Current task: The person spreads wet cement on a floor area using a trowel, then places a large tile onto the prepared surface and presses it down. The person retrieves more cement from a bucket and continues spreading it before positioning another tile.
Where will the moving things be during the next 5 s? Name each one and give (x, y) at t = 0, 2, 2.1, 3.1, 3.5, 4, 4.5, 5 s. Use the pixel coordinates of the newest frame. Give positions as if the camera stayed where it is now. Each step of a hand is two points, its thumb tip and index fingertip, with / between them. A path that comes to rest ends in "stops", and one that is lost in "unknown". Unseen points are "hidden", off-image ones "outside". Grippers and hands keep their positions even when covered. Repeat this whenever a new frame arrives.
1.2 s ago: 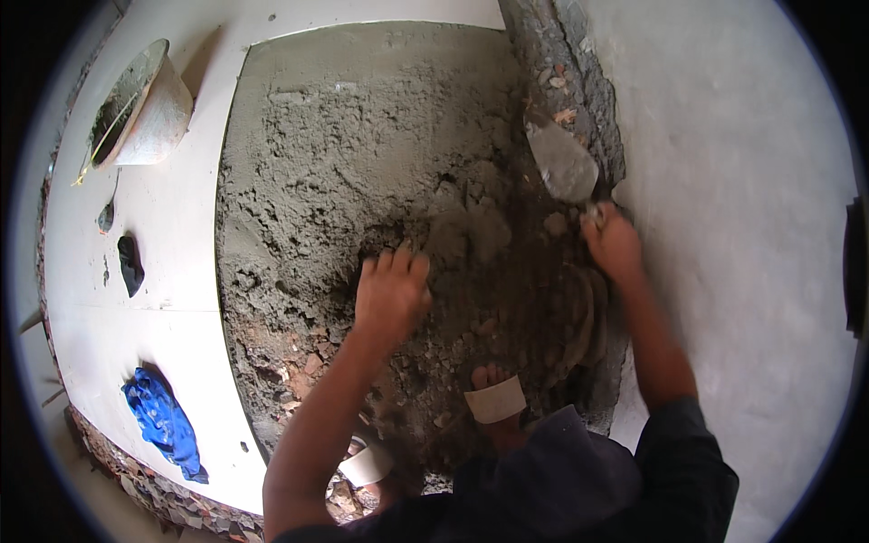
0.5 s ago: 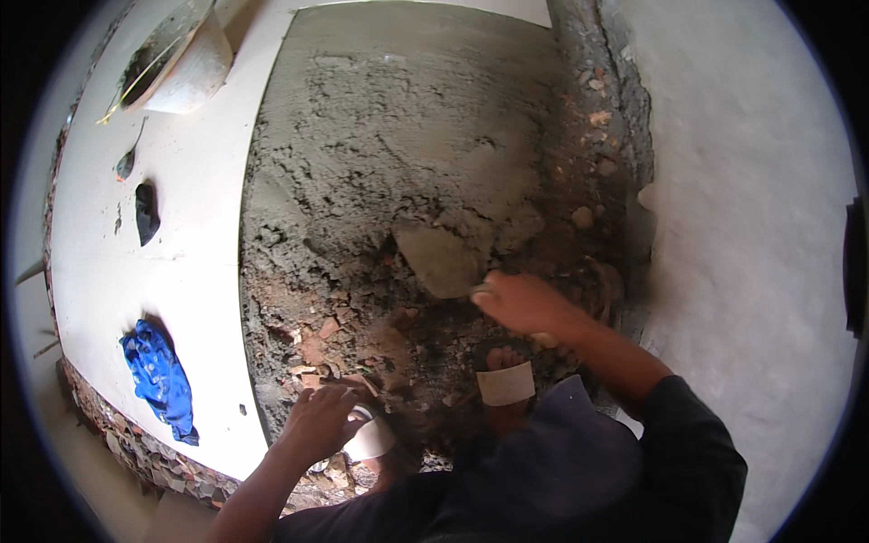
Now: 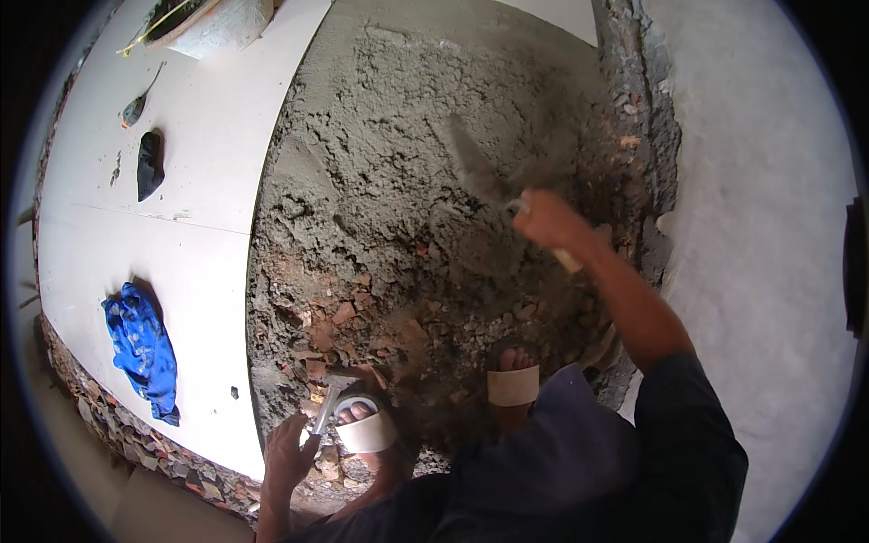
steel trowel with wooden handle: (492, 182) (340, 207) (337, 197) (337, 213) (342, 135) (352, 147) (353, 118) (383, 44)
left hand: (317, 441)/(305, 421) (221, 288)/(195, 283) (222, 288)/(196, 282) (223, 288)/(194, 285) (222, 293)/(191, 288) (221, 296)/(190, 291) unknown
right hand: (521, 217)/(527, 206) (353, 225)/(378, 231) (350, 213)/(375, 221) (372, 210)/(394, 191) (383, 139)/(402, 124) (389, 136)/(410, 123) (390, 105)/(411, 91) (394, 51)/(419, 58)

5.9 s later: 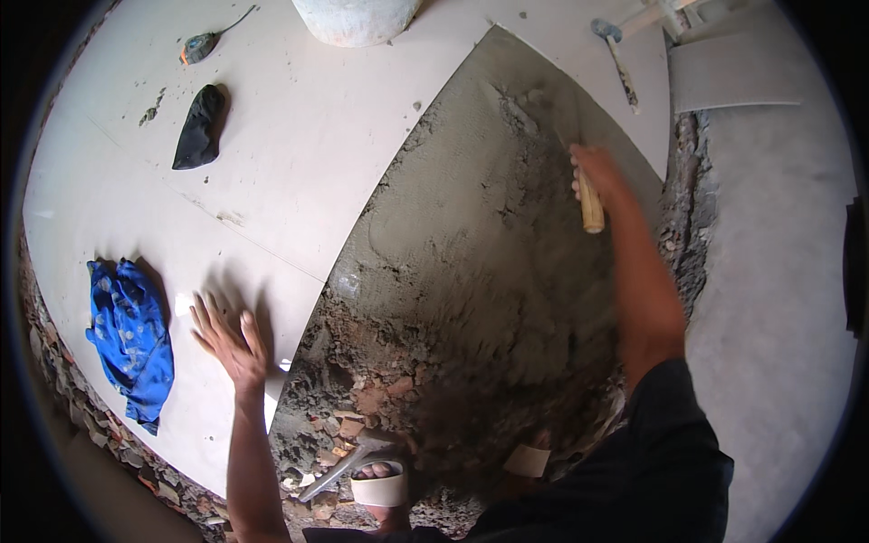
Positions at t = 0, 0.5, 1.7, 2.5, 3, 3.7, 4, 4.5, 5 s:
steel trowel with wooden handle: (573, 147) (491, 143) (483, 238) (613, 273) (560, 364) (650, 248) (614, 305) (660, 495) hidden
right hand: (573, 148)/(572, 161) (493, 136)/(498, 153) (483, 268)/(495, 274) (605, 296)/(602, 305) (556, 394)/(563, 397) (642, 283)/(641, 283) (616, 333)/(607, 347) outside/(650, 537) unknown

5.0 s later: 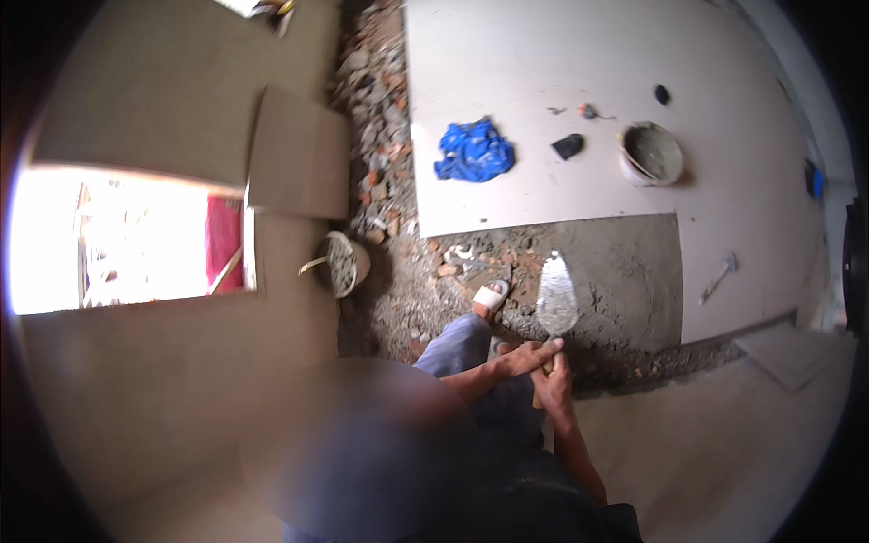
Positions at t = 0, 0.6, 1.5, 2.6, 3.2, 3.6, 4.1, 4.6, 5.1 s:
steel trowel with wooden handle: (557, 307) (426, 266) (417, 296) (442, 377) (443, 371) (431, 321) (406, 275) (391, 271) (544, 350)
white cement bucket with yellow handle: (345, 263) (345, 263) (345, 263) (341, 264) (363, 244) (401, 248) (403, 257) (404, 257) (396, 257)
left hand: (557, 343)/(547, 359) (454, 283)/(461, 290) (313, 310)/(313, 312) (305, 263)/(304, 263) (340, 255)/(330, 267) (374, 253)/(367, 266) (353, 254)/(360, 263) (349, 247)/(354, 253) (339, 238)/(344, 246)
right hand: (533, 363)/(548, 348) (569, 347)/(568, 346) (411, 329)/(431, 334) (423, 394)/(430, 406) (420, 390)/(430, 399) (411, 341)/(424, 345) (411, 289)/(418, 285) (404, 294)/(413, 293) (516, 362)/(517, 365)

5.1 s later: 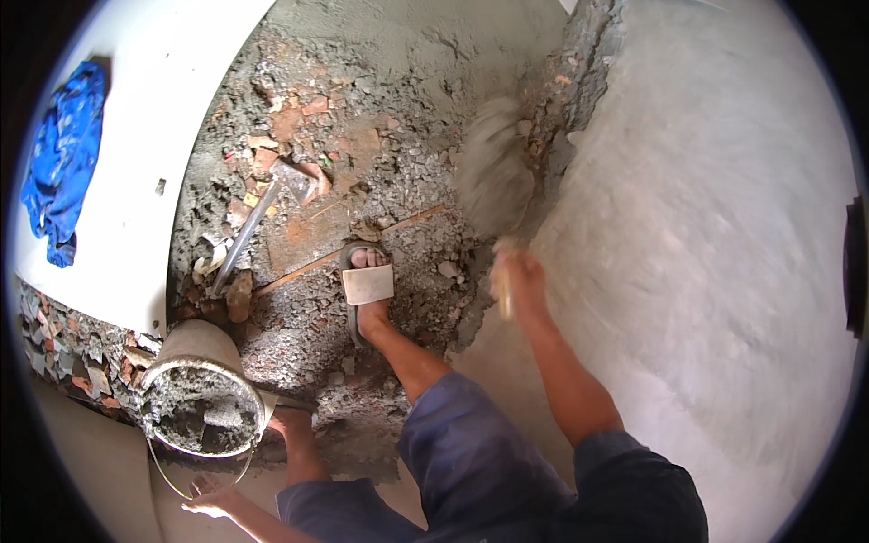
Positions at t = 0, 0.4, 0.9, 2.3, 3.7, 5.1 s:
steel trowel with wooden handle: (498, 190) (542, 131) (160, 358) (408, 328) (195, 388) (240, 405)
left hand: (181, 504)/(190, 484) (190, 508)/(198, 490) (204, 492)/(210, 472) (186, 484)/(177, 488) (372, 408)/(364, 393) (391, 396)/(388, 382)
right hand: (498, 257)/(495, 252) (508, 181)/(525, 178) (198, 343)/(171, 322) (455, 376)/(447, 366) (224, 354)/(209, 342) (308, 385)/(292, 359)

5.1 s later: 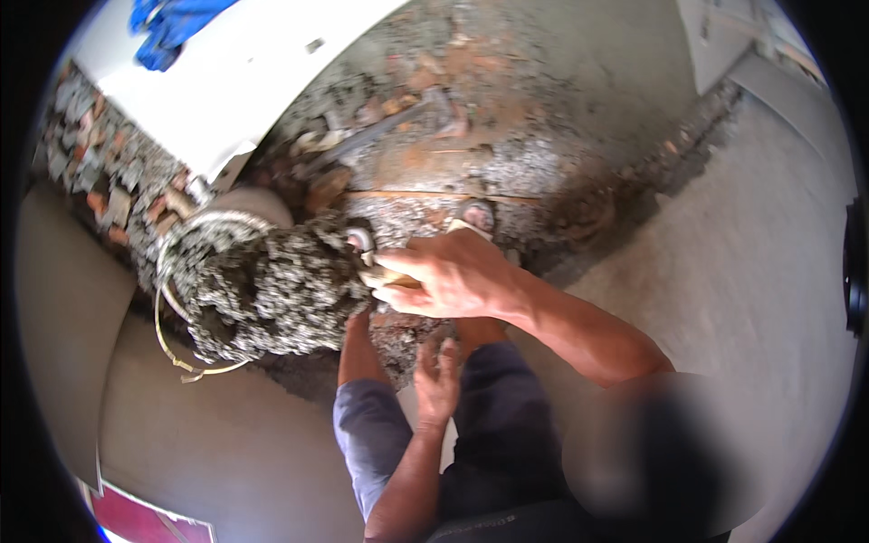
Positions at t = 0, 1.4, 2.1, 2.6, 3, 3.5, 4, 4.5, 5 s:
steel trowel with wooden handle: (306, 288) (652, 182) (689, 114) (667, 66) (682, 122) (629, 166) (658, 139) (643, 166) (585, 181)
left hand: (448, 344)/(442, 331) (374, 128)/(353, 120) outside unknown
right hand: (397, 296)/(391, 264) (645, 214)/(648, 222) (687, 131)/(680, 141) (667, 78)/(661, 89) (681, 131)/(677, 141) (634, 191)/(626, 202) (646, 168)/(651, 169) (630, 196)/(635, 196) (577, 213)/(584, 210)

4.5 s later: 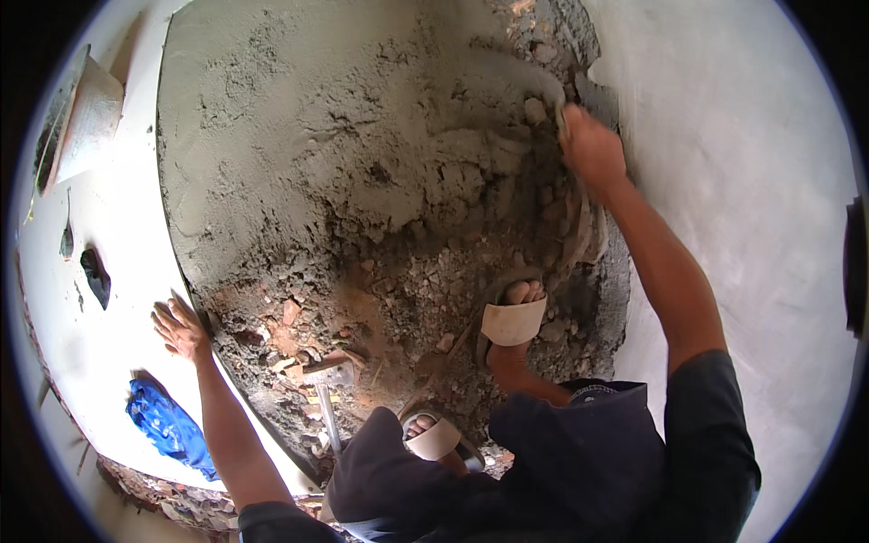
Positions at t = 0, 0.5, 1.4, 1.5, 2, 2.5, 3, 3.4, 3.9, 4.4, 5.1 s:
steel trowel with wooden handle: (530, 86) (512, 196) (508, 194) (506, 225) (557, 112) (550, 238) (484, 261) (377, 227) (329, 212) (262, 252) (244, 261)
right hand: (568, 132)/(571, 124) (547, 234)/(549, 224) (552, 261)/(557, 252) (542, 269)/(548, 256) (584, 180)/(595, 171) (564, 281)/(569, 289) (489, 272)/(495, 277) (395, 269)/(410, 267) (344, 252)/(367, 249) (314, 286)/(326, 260) (301, 285)/(302, 259)

